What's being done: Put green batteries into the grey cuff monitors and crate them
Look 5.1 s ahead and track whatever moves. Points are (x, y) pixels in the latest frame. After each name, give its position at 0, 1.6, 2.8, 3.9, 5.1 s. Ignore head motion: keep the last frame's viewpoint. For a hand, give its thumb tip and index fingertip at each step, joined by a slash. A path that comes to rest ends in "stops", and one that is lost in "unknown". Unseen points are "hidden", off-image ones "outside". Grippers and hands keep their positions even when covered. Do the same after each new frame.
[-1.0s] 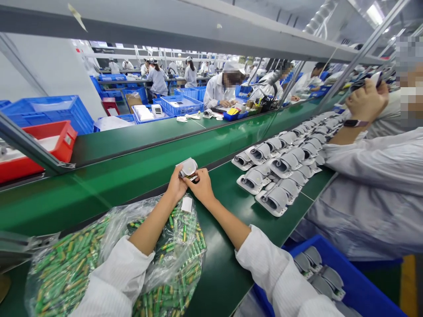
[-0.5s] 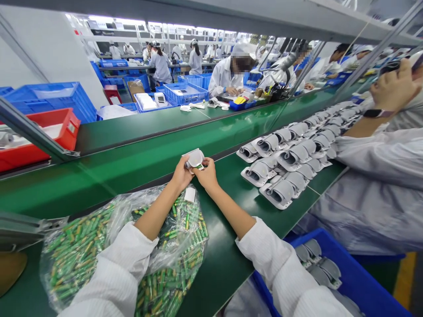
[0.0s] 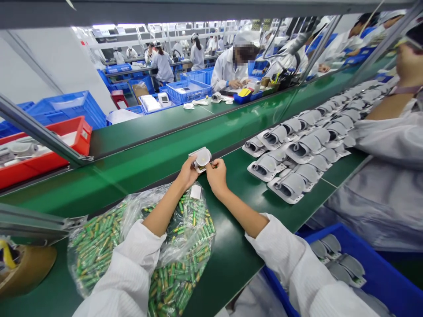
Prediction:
grey cuff monitor: (202, 158) (233, 157) stops
grey cuff monitor: hidden (214, 136) hidden (189, 161) (190, 161)
left hand: (197, 155)/(200, 154) (215, 134)/(216, 131) unknown
right hand: (205, 162)/(212, 164) (194, 162)/(194, 166) (201, 164)/(202, 168) (196, 175)/(190, 176) (183, 195)/(182, 195)

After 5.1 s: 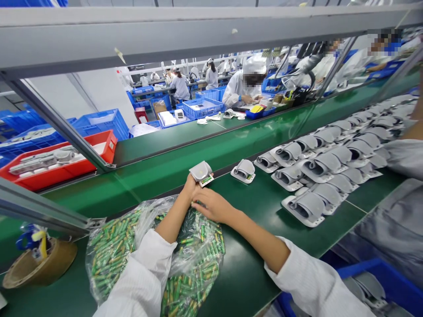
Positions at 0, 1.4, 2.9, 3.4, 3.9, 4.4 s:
grey cuff monitor: (202, 173) (208, 173) (212, 171) (219, 178) (221, 175) (221, 180)
left hand: (200, 167)/(203, 164) (206, 169)/(201, 168) (206, 170)/(211, 165) (212, 171)/(215, 169) (212, 170)/(212, 170) (195, 151)/(200, 157)
right hand: (193, 206)/(192, 205) (207, 182)/(213, 180) (218, 171)/(216, 173) (227, 169)/(217, 173) (231, 165)/(218, 174) (230, 165)/(225, 170)

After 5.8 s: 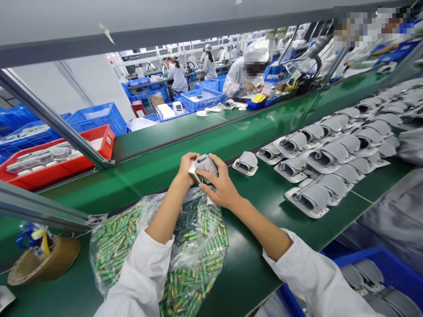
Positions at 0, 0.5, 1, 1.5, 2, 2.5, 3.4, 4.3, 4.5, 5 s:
grey cuff monitor: (204, 167) (206, 183) (206, 184) (210, 180) (221, 173) (217, 174) (215, 175) (219, 170) (218, 169) (217, 173)
right hand: (200, 184)/(196, 174) (195, 197)/(198, 181) (215, 166)/(213, 163) (212, 164)/(212, 165) (224, 162)/(228, 165) (220, 166)/(220, 167) (218, 168)/(218, 168) (226, 162)/(225, 164) (227, 161)/(227, 162) (221, 166)/(220, 165)

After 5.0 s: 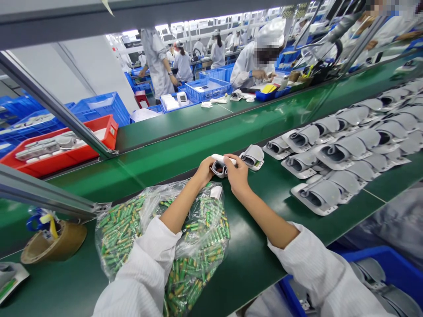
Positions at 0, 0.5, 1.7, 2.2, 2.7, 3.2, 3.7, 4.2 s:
grey cuff monitor: (221, 166) (218, 167) (231, 160) (230, 160) (232, 158) stops
left hand: (218, 161)/(218, 159) (214, 165)/(217, 158) (219, 157)/(220, 153) (225, 160)/(227, 157) (227, 160)/(229, 155) (223, 155)/(226, 163) (226, 155)/(226, 158) (226, 155)/(224, 158)
right hand: (225, 158)/(224, 157) (222, 161)/(219, 159) (239, 155)/(234, 153) (237, 155)/(232, 154) (239, 154)/(234, 153) (245, 151)/(242, 151) stops

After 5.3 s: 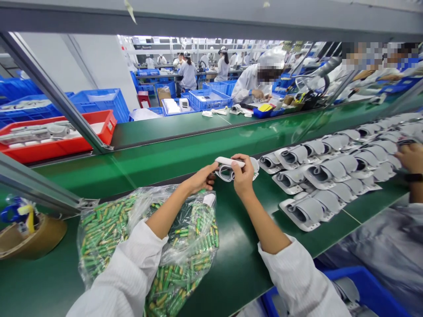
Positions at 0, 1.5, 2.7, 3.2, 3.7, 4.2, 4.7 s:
grey cuff monitor: (228, 169) (209, 161) (218, 169) (217, 170) (219, 171) (218, 174) (224, 169)
right hand: (233, 161)/(234, 159) (225, 164)/(226, 159) (219, 169)/(216, 170) (218, 172)/(215, 171) (220, 171)/(218, 171) (220, 172)/(217, 172) (217, 173)/(228, 158)

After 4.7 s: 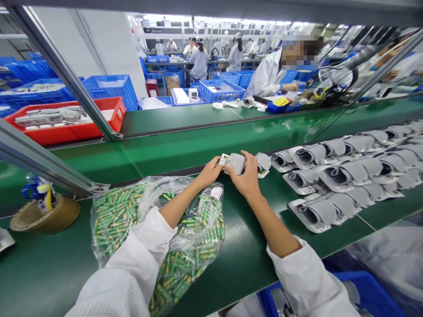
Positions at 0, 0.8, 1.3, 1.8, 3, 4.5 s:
green battery: hidden hidden (210, 157) (214, 152) (221, 162) (221, 164)
left hand: (226, 165)/(227, 161) (228, 165)/(225, 166) (220, 154)/(212, 153) (224, 153)/(220, 152) (223, 165)/(228, 157) (226, 171)/(227, 156)
right hand: (227, 167)/(239, 152) (224, 169)/(232, 157) (235, 162)/(246, 156) (234, 162)/(244, 156) (227, 165)/(235, 157) (228, 165)/(235, 156)

